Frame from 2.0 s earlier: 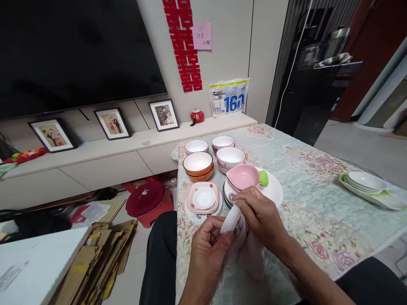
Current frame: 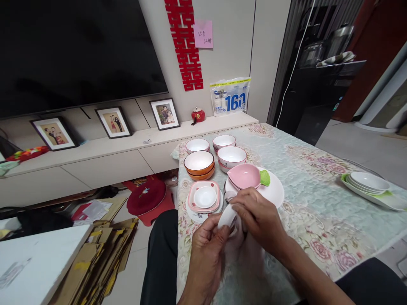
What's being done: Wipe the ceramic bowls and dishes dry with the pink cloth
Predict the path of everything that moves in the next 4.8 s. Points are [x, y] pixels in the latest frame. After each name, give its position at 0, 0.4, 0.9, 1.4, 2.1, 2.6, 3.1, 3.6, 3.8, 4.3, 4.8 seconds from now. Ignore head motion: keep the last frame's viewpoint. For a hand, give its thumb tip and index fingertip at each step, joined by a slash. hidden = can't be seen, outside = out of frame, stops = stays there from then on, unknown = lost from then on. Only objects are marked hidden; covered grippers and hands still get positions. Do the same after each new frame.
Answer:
small white ceramic dish: [228, 219] [222, 220] [221, 216] [220, 214] [219, 213] [218, 212] [221, 215] [221, 221] [224, 218] [227, 220] [222, 214]
pink cloth: [247, 244] [229, 242] [231, 243] [230, 240] [237, 243] [231, 241] [235, 253] [234, 253] [243, 247] [248, 248] [248, 246]
left hand: [233, 226]/[231, 216] [233, 224]/[229, 218] [233, 220]/[227, 214] [230, 222]/[223, 211] [225, 222]/[216, 212] [227, 223]/[218, 214] [230, 223]/[223, 212] [233, 228]/[225, 219] [231, 229]/[222, 222] [231, 231]/[224, 230] [222, 223]/[215, 210]
right hand: [237, 205]/[229, 207] [233, 215]/[221, 216] [232, 213]/[221, 214] [232, 213]/[221, 213] [235, 210]/[227, 213] [232, 216]/[225, 222] [231, 218]/[224, 224] [229, 217]/[220, 220] [236, 203]/[228, 204] stops

